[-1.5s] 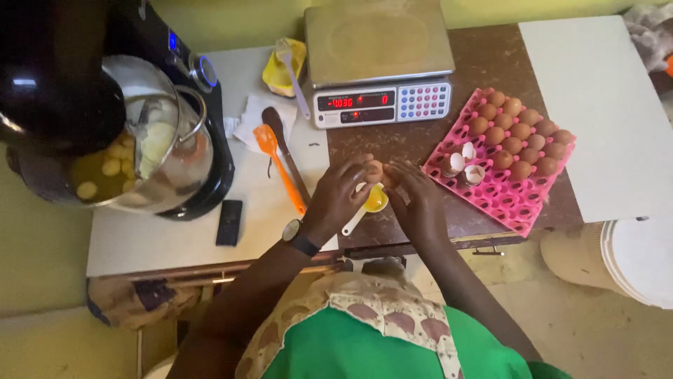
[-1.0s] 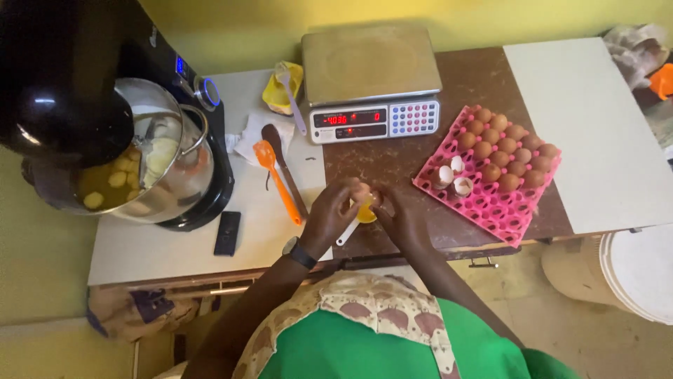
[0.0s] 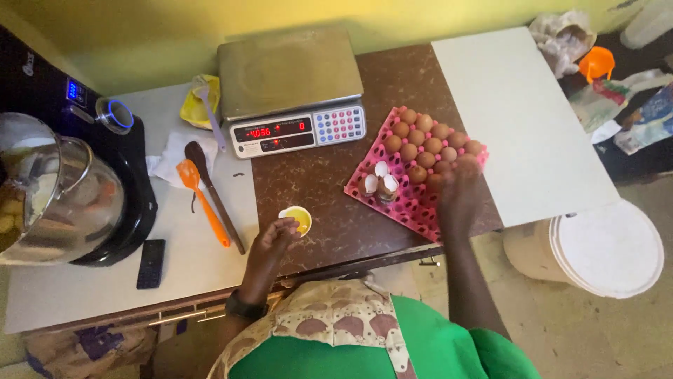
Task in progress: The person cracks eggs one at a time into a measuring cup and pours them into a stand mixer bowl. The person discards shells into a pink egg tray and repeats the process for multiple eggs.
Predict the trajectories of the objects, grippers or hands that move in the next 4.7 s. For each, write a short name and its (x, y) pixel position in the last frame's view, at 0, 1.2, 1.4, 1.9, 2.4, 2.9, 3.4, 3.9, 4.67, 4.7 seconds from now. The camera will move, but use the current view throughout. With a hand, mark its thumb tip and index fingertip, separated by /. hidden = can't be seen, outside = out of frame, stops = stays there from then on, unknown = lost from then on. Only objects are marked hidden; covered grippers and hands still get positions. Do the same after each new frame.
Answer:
white measuring cup: (296, 221) (296, 221) (296, 221) (299, 228) (209, 217) outside outside outside (295, 215) (295, 215)
brown egg: (419, 181) (419, 181) (419, 181) (385, 192) (372, 209) (353, 205) (340, 210) (326, 216) (318, 213) (316, 215)
left hand: (295, 228)/(294, 217) (272, 247)/(268, 239) (273, 244)/(271, 236) (289, 242)/(293, 242) (195, 243)/(225, 237) outside outside outside (282, 241)/(287, 238) (283, 239)/(287, 239)
right hand: (448, 180)/(458, 165) (382, 225)/(382, 224) (419, 216)/(419, 202) (418, 204)/(418, 186) (408, 170)/(420, 171) (387, 197)/(399, 186) (379, 213)/(390, 192) (366, 220)/(370, 201) (354, 232)/(343, 212) (352, 235)/(338, 215)

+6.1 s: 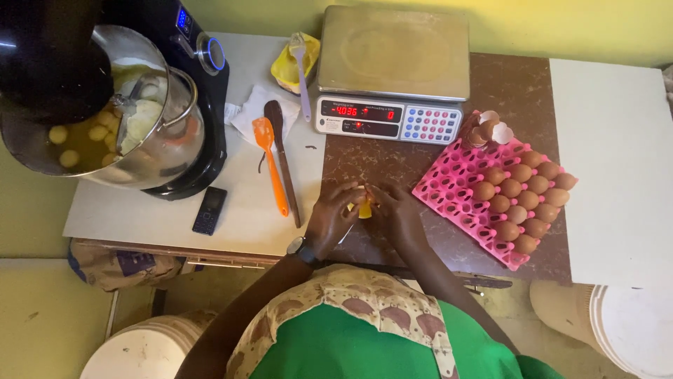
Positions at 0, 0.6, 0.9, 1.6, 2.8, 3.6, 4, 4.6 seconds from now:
white measuring cup: (361, 212) (361, 212) (361, 212) (361, 212) (361, 212) (361, 212) (361, 204) (292, 204)
brown egg: (364, 195) (370, 181) (365, 195) (362, 189) (369, 192) (439, 180) stops
brown egg: (483, 191) (483, 191) (483, 191) (483, 191) (483, 191) (481, 188) (480, 187) (431, 203)
left hand: (358, 205)/(365, 190) (366, 190)/(374, 181) (358, 207)/(361, 184) (360, 205)/(357, 172) (373, 205)/(364, 180) (348, 211)/(343, 197) (352, 222)/(350, 224) (279, 224)/(293, 232)
right hand: (368, 205)/(365, 185) (374, 193)/(374, 171) (367, 201)/(374, 185) (368, 196)/(368, 184) (396, 206)/(403, 183) (475, 191)/(493, 175) (473, 196)/(492, 182) (429, 212)/(428, 187)

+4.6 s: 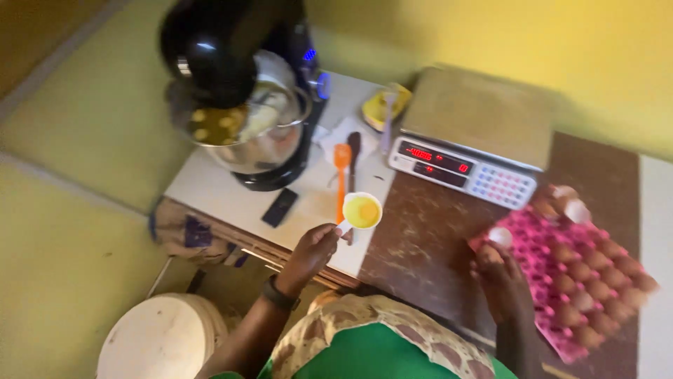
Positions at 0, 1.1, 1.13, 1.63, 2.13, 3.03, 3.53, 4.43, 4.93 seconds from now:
white measuring cup: (361, 212) (159, 89) (158, 88) (122, 91) (374, 200) (425, 247) stops
brown egg: (488, 255) (471, 279) (471, 279) (462, 271) (471, 268) (430, 241) (427, 234) (458, 219) (431, 238)
left hand: (340, 229)/(349, 241) (159, 119)/(158, 132) (160, 118)/(158, 131) (124, 127)/(134, 137) (336, 219)/(344, 223) (421, 237)/(431, 228) (422, 245)/(426, 229) (442, 226)/(450, 215) (425, 235)/(419, 230)
right hand: (483, 264)/(487, 241) (475, 268)/(465, 259) (472, 268)/(465, 265) (467, 265)/(465, 263) (470, 268)/(469, 261) (436, 241)/(434, 231) (425, 247)/(433, 226) (442, 232)/(453, 211) (429, 247)/(436, 228)

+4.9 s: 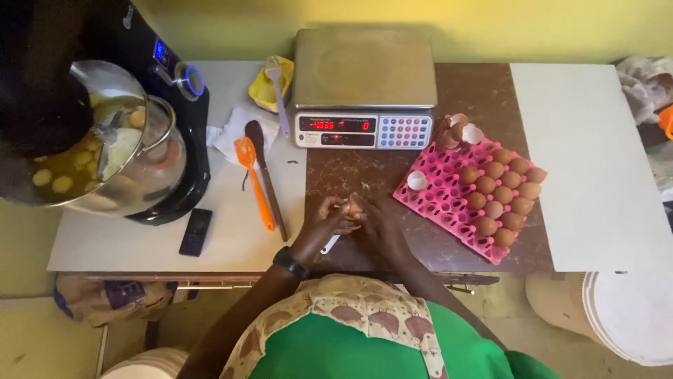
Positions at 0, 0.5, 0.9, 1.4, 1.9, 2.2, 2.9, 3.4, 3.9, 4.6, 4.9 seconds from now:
white measuring cup: (345, 226) (349, 211) (347, 211) (163, 182) outside outside outside (314, 213) (342, 219) stops
brown egg: (486, 225) (486, 225) (481, 217) (450, 202) (441, 208) (440, 208) (429, 218) (402, 224) (391, 211) (347, 207) (346, 206)
left hand: (350, 204)/(345, 199) (338, 229)/(330, 223) (330, 225)/(335, 226) (178, 223)/(186, 226) outside outside outside/(12, 250) (289, 242)/(295, 232) (331, 228)/(322, 221) (351, 211)/(349, 194) (344, 214)/(346, 197)
right hand: (358, 213)/(358, 193) (442, 203)/(445, 188) (481, 223)/(491, 218) (466, 192)/(483, 187) (434, 213)/(453, 193) (433, 212)/(451, 195) (424, 227)/(434, 205) (401, 228)/(409, 211) (383, 222)/(392, 202) (350, 212)/(353, 197) (353, 213)/(351, 195)

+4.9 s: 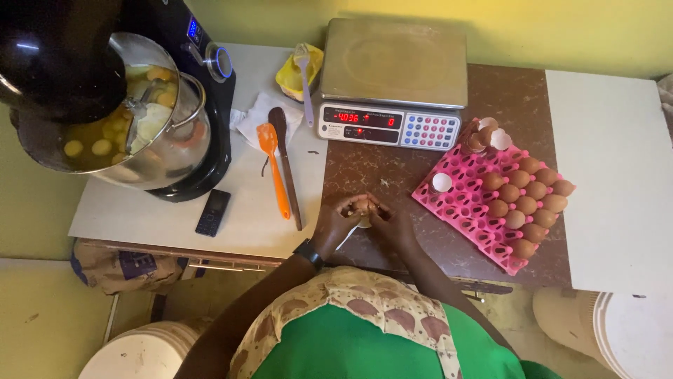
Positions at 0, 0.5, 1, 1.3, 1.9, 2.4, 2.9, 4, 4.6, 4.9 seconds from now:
white measuring cup: (361, 219) (361, 219) (361, 219) (361, 219) (361, 219) (362, 213) (363, 212) (309, 195) outside outside
brown egg: (365, 203) (368, 199) (379, 181) (380, 174) (370, 206) (441, 182) stops
left hand: (362, 212)/(366, 195) (360, 212)/(368, 201) (373, 194)/(383, 182) (371, 191)/(381, 178) (362, 204)/(360, 198) (347, 230)/(342, 226) (341, 224)/(341, 224) (281, 215)/(296, 219) (5, 193)/(20, 195) (4, 154)/(2, 158)
right hand: (370, 212)/(370, 193) (374, 212)/(368, 196) (380, 196)/(381, 171) (380, 188)/(382, 163) (378, 205)/(377, 189) (449, 190)/(463, 173) (438, 188)/(439, 166) (503, 209)/(512, 194) (486, 203)/(500, 190) (492, 204)/(509, 192)

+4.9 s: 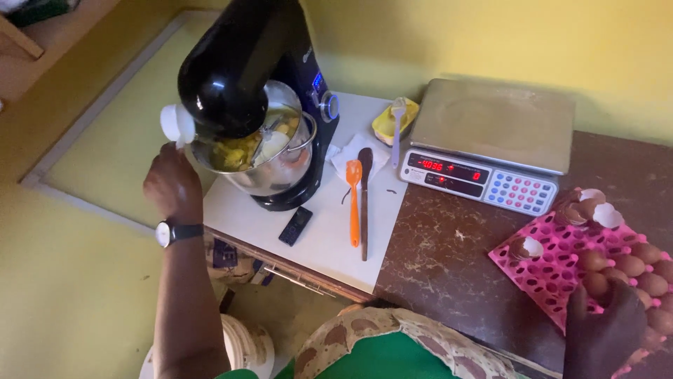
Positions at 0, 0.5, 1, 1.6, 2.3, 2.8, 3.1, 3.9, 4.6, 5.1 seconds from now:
white measuring cup: (178, 124) (162, 105) (183, 159) (426, 254) (425, 262) (425, 262) (425, 262) (425, 262) (425, 256) (414, 240)
brown egg: (595, 284) (588, 274) (525, 285) (479, 280) (433, 247) (430, 248) (434, 242) (434, 251) (533, 262) (533, 262)
left hand: (179, 152)/(177, 154) (165, 140)/(164, 137) (188, 201)/(191, 194) (409, 269)/(403, 273) (431, 249)/(434, 236) (422, 253)/(431, 243) (426, 249)/(431, 246) (428, 248)/(423, 237) (408, 270)/(407, 267) (387, 255)/(396, 261)
right hand: (583, 285)/(608, 277) (575, 281)/(603, 270) (524, 287)/(524, 285) (476, 297)/(470, 268) (433, 251)/(440, 237) (432, 259)/(434, 244) (440, 262)/(438, 242) (436, 254)/(439, 245) (612, 325)/(634, 325) (617, 348)/(627, 338)

